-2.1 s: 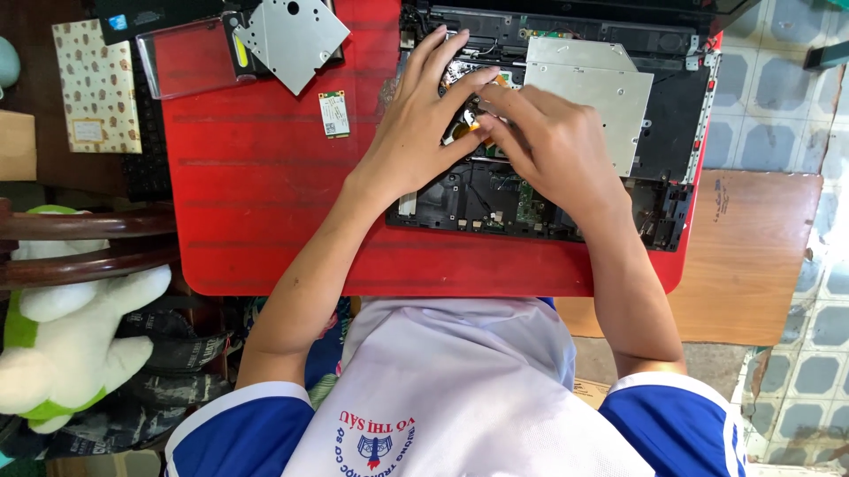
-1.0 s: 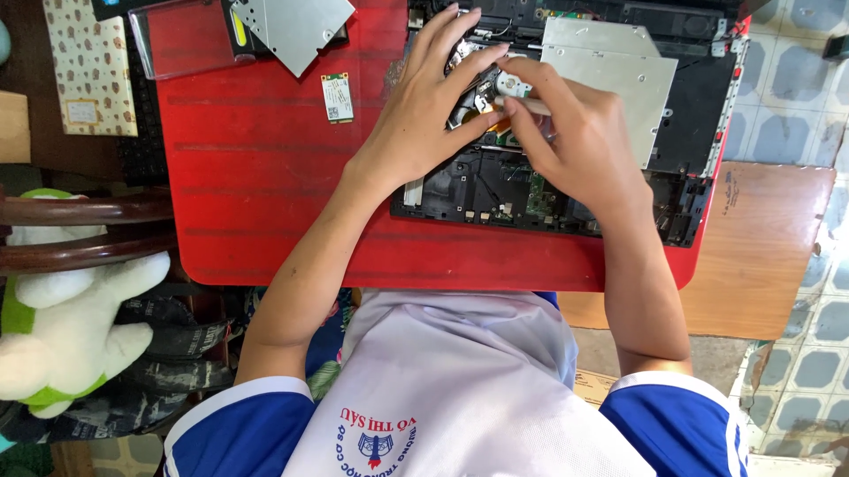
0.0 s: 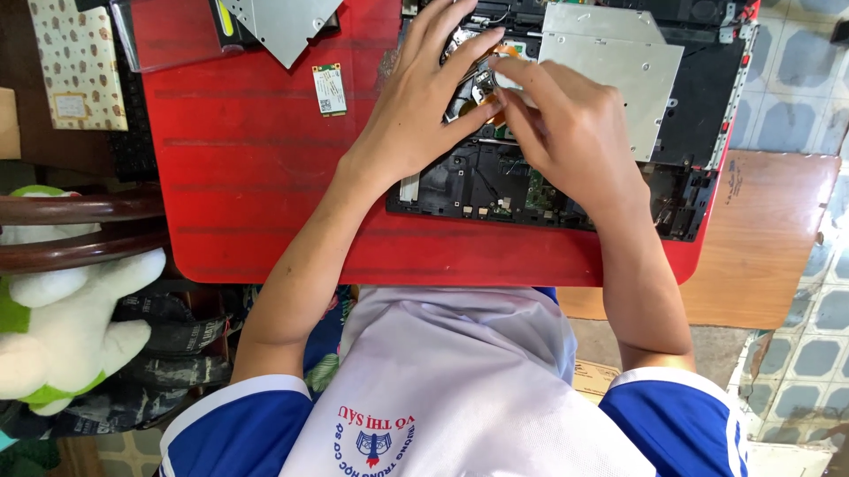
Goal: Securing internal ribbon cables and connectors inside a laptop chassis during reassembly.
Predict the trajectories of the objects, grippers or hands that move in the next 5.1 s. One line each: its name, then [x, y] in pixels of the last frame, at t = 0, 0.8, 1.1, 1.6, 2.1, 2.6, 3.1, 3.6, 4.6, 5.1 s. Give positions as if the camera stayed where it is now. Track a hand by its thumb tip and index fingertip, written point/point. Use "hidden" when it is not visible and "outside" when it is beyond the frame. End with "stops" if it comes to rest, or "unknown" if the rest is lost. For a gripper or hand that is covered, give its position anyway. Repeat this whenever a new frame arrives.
right hand: [508, 88]/[497, 68] [512, 93]/[501, 49] [508, 89]/[500, 49] [509, 90]/[502, 52] [517, 89]/[513, 45] stops

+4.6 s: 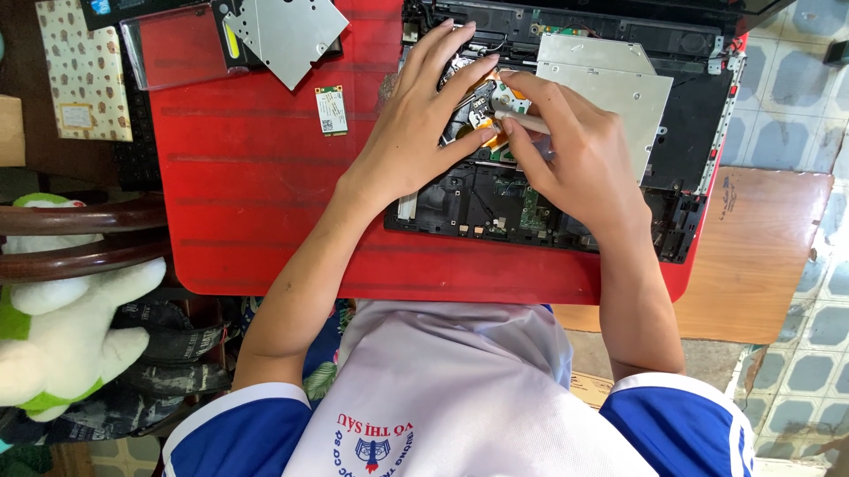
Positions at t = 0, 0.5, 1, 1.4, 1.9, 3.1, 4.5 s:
narrow orange ribbon cable: [511, 86] [511, 86] [509, 87] [509, 87] [501, 74] [495, 75] [502, 77]
right hand: [512, 115]/[506, 80] [510, 118]/[507, 82] [508, 118]/[506, 82] [508, 117]/[506, 81] [507, 118]/[501, 86] [503, 116]/[499, 84] [500, 119]/[493, 96]

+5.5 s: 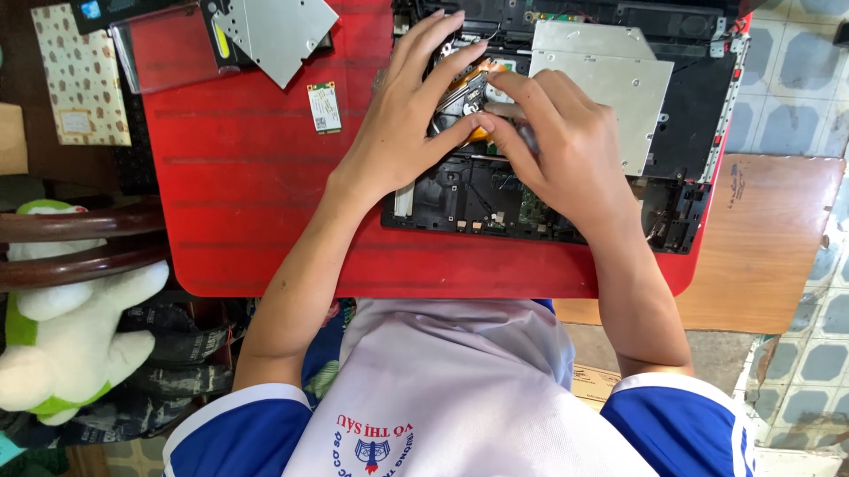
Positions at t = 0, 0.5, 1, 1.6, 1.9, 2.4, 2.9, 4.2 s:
left hand: [481, 108]/[483, 42] [451, 76]/[465, 33] [442, 64]/[452, 29] [458, 82]/[462, 41] [457, 82]/[461, 39] [456, 79]/[459, 34] [457, 80]/[461, 32] [451, 67]/[455, 30]
right hand: [484, 113]/[497, 82] [502, 111]/[493, 84] [509, 105]/[508, 73] [517, 106]/[498, 86] [515, 106]/[497, 77] [517, 107]/[501, 78] [513, 99]/[504, 71] [511, 102]/[502, 77]

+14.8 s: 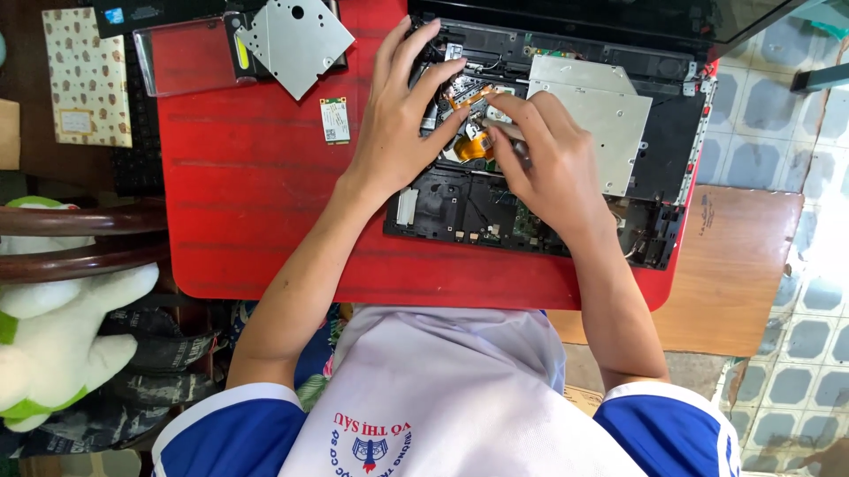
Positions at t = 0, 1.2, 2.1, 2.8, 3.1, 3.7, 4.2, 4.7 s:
small white stick tool: [505, 129] [505, 130] [514, 124] [523, 120] stops
right hand: [497, 126]/[492, 100] [496, 128]/[493, 98] [504, 120]/[499, 94] [511, 115]/[510, 90] stops

